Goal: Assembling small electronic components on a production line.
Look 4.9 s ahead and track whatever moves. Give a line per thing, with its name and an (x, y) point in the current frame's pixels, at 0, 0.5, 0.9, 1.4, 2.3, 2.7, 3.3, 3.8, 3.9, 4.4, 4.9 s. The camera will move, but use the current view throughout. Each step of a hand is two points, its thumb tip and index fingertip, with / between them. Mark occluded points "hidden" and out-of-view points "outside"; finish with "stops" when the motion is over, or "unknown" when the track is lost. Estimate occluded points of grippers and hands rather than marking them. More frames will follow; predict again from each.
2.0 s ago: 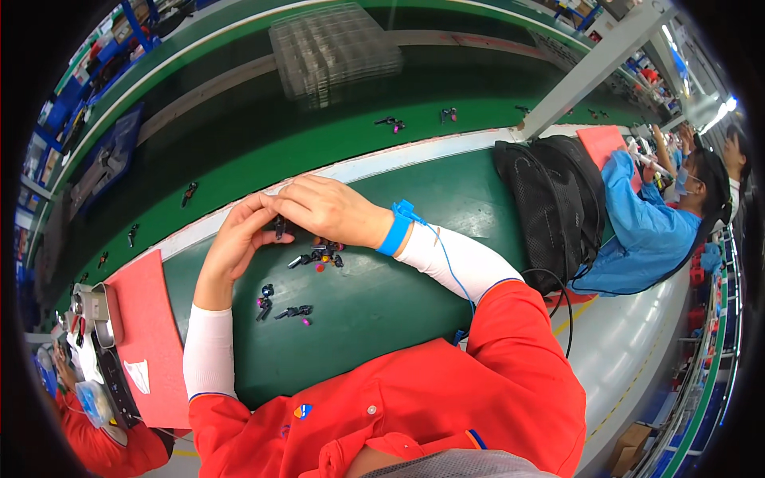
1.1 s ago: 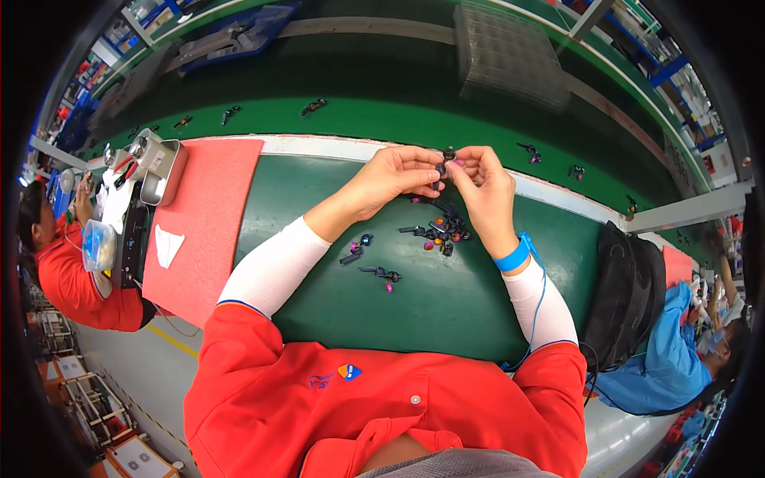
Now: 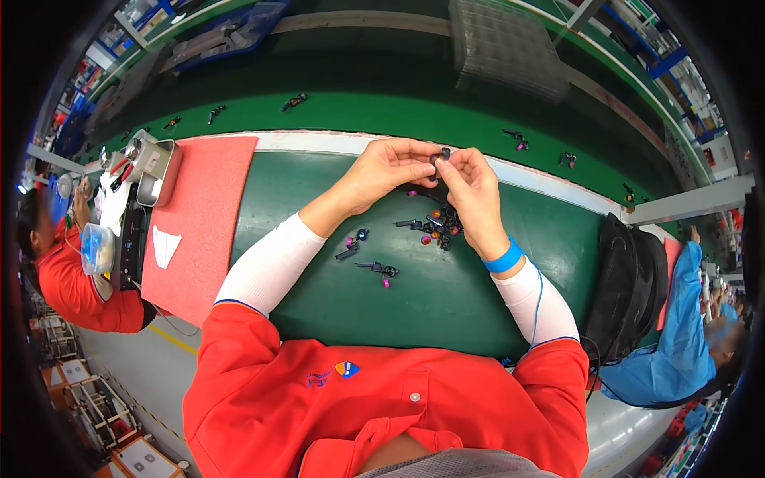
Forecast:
small black earphone component: (438, 163) (445, 180) (443, 179) (373, 104) (296, 109) stops
small black earphone component: (516, 139) (516, 139) (516, 139) (503, 133) (438, 168) (435, 167) (433, 162) (436, 163) stops
left hand: (432, 164)/(440, 155) (432, 170)/(441, 150) (434, 173)/(439, 153) (369, 106)/(364, 93) (434, 162)/(441, 163) (431, 165)/(433, 165) (427, 165)/(427, 164) (425, 166)/(434, 154) (429, 165)/(438, 149) stops
right hand: (440, 162)/(446, 162) (441, 160)/(442, 143) (437, 164)/(434, 148) (506, 141)/(516, 144) (449, 161)/(454, 154) (442, 165)/(445, 157) (436, 164)/(442, 159) (439, 162)/(438, 160) (444, 158)/(443, 155) (447, 158)/(451, 151) (446, 160)/(445, 160)

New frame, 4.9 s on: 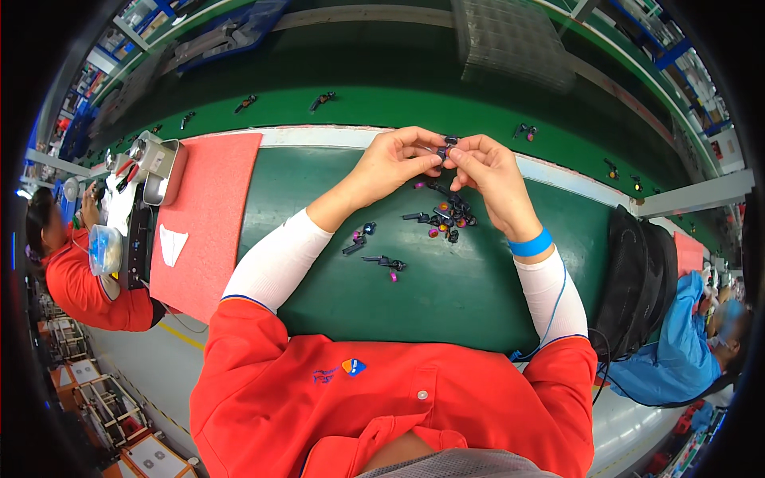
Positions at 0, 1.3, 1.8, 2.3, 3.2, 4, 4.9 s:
small black earphone component: (446, 149) (442, 167) (379, 96) (313, 101) stops
small black earphone component: (525, 130) (525, 130) (507, 124) (441, 153) (439, 167) (452, 211) (431, 189)
left hand: (437, 158)/(445, 144) (438, 166)/(441, 148) (375, 99)/(372, 91) (437, 133)/(451, 132) (439, 155)/(443, 160) (445, 210)/(443, 210) (432, 173)/(439, 180)
right hand: (451, 151)/(451, 151) (441, 151)/(437, 143) (511, 132)/(520, 132) (456, 145)/(457, 139) (453, 155)/(455, 150) (457, 216)/(457, 207) (452, 186)/(441, 173)

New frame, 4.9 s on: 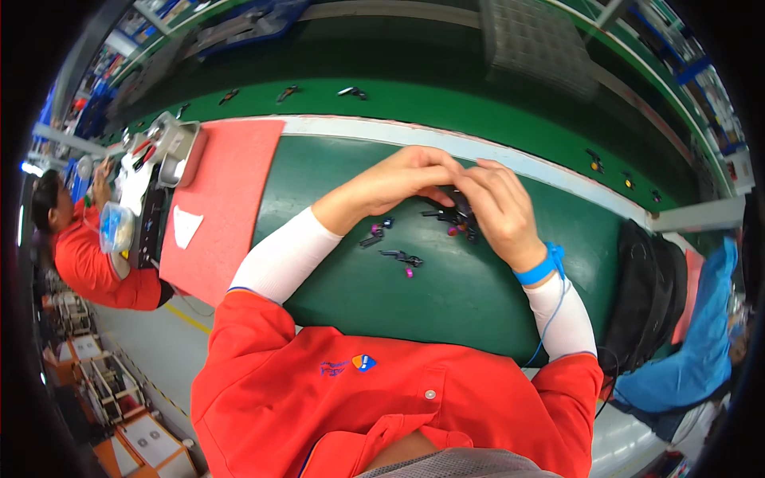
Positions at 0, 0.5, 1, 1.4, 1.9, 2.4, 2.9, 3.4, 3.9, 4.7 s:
small black earphone component: (455, 189) (459, 178) (476, 167) (476, 170) (476, 174) (478, 176) (466, 188) (462, 177) (376, 89) (376, 89)
small black earphone component: (594, 160) (594, 160) (594, 160) (594, 160) (594, 160) (594, 160) (594, 160) (594, 160) (563, 139) (469, 185)
left hand: (456, 173)/(462, 180) (465, 177)/(465, 178) (465, 179)/(472, 167) (466, 183)/(471, 170) (465, 182)/(472, 169) (466, 182)/(474, 174) (468, 186)/(474, 168) (458, 176)/(459, 156) (379, 87)/(374, 72) (462, 165)/(474, 166)
right hand: (476, 188)/(466, 173) (475, 184)/(473, 171) (482, 175)/(490, 165) (485, 177)/(494, 170) (478, 177)/(480, 179) (479, 178)/(483, 177) (481, 175)/(479, 159) (480, 174)/(479, 154) (556, 151)/(563, 149) (481, 190)/(478, 183)

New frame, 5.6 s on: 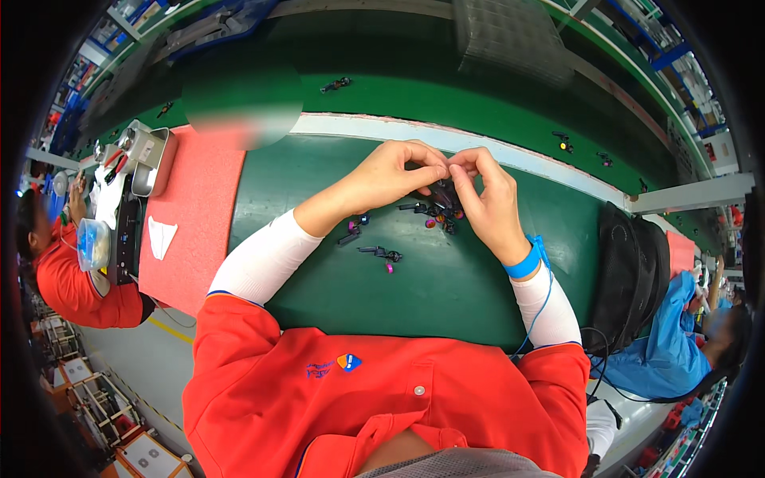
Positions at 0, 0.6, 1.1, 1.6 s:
small black earphone component: (443, 177) (437, 169) (444, 165) (473, 162)
left hand: (443, 171)/(450, 173) (436, 172)/(435, 171) (429, 157)/(435, 168) (422, 159)/(433, 158)
right hand: (454, 170)/(457, 161) (444, 173)/(450, 163) (456, 177)/(452, 159) (425, 176)/(429, 146)

